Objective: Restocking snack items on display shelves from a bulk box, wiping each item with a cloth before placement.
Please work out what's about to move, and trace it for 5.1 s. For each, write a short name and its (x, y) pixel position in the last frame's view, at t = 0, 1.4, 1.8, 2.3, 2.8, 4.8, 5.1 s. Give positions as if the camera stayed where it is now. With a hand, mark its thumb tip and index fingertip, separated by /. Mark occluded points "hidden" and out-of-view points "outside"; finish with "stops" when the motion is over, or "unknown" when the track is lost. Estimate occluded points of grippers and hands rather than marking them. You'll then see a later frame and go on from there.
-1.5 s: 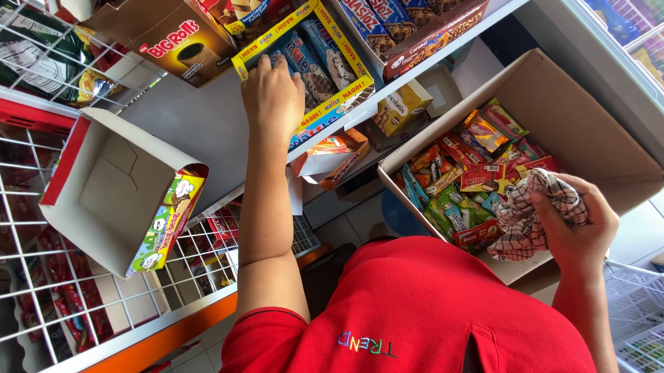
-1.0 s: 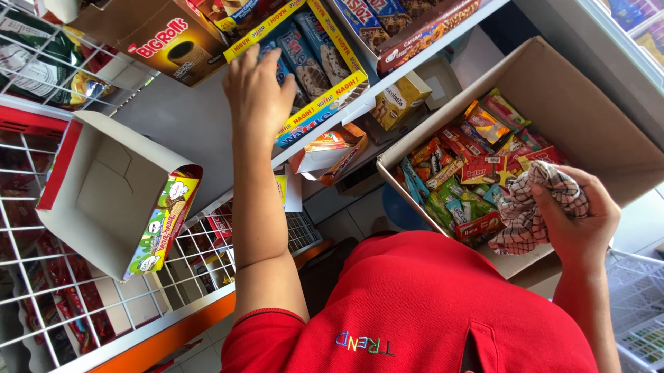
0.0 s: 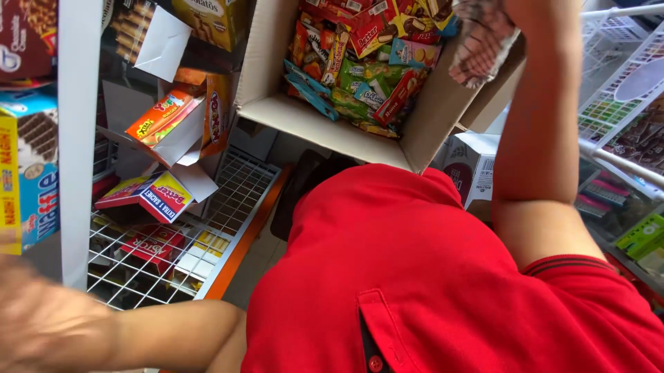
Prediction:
checkered cloth: (482, 41) (433, 99) (397, 118) (368, 155) (387, 128) (421, 101) (361, 157)
blue and white Waffle packet: hidden hidden hidden hidden (332, 93) hidden (284, 159)
dark blue snack bar: hidden (358, 65) (349, 91) (356, 88) stops
right hand: outside (402, 61)/(405, 44) (372, 78)/(374, 72) (328, 139)/(337, 134) (358, 106)/(357, 100) (399, 71)/(392, 64) (323, 187)/(313, 176)

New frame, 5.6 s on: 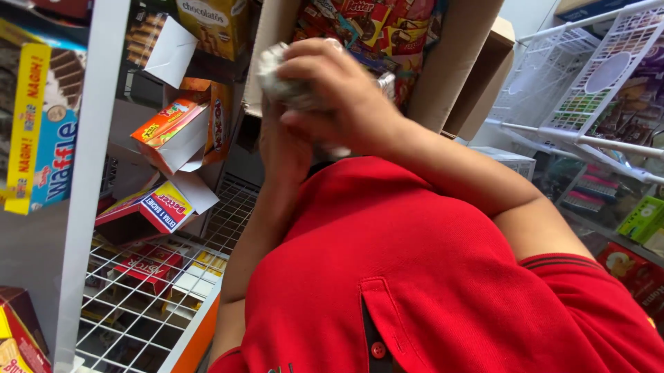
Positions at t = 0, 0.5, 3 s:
checkered cloth: (296, 83) (329, 81) (351, 93)
blue and white Waffle packet: (281, 102) (252, 115) outside
left hand: (263, 100)/(269, 73) (202, 117)/(197, 72) outside
right hand: (289, 120)/(284, 76) (340, 131)/(314, 125) (337, 59)/(338, 64)

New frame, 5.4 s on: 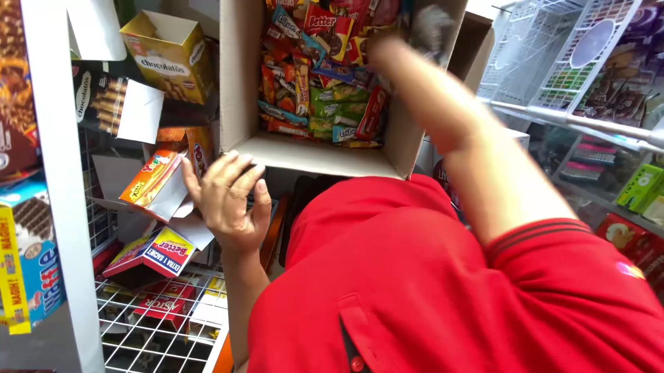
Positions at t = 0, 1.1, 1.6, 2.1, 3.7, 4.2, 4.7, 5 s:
checkered cloth: (431, 29) (356, 158) (271, 144) (273, 261) (394, 92) (566, 51) (399, 31) (378, 65)
pink and light blue snack packet: hidden (292, 157) (208, 198) (208, 265) hidden hidden hidden hidden
left hand: (260, 177)/(260, 169) (268, 160)/(288, 119) (165, 216)/(174, 169) (163, 290)/(189, 246) unknown
right hand: (373, 59)/(374, 51) (332, 142)/(332, 131) (305, 181)/(272, 172) (259, 266)/(231, 244) (413, 64)/(418, 60) (631, 19)/outside (375, 8)/outside (376, 24)/(381, 21)

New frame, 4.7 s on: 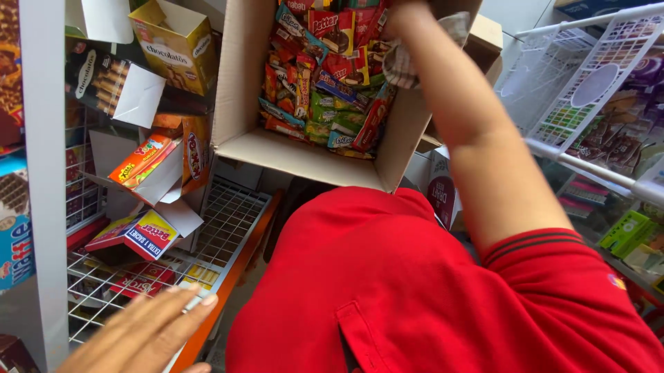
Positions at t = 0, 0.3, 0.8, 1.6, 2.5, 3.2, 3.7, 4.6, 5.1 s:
checkered cloth: (415, 57) (391, 87) (392, 81) (369, 228) (213, 244) (263, 252) (340, 175) (499, 88) (446, 59)
blue Waffle packet: (417, 23) (417, 23) (420, 5) (264, 190) (153, 262) (40, 338) outside hidden hidden
left hand: (199, 361)/(197, 295) (228, 290)/(220, 247) (262, 261)/(253, 226) (206, 188)/(224, 154) (132, 304)/(160, 275) (56, 345)/outside outside unknown
right hand: (392, 33)/(398, 18) (392, 49)/(398, 46) (403, 38)/(408, 35) (345, 213)/(336, 193) (217, 238)/(181, 218) (251, 240)/(243, 223) (337, 148)/(340, 140) (527, 57)/(531, 56) unknown

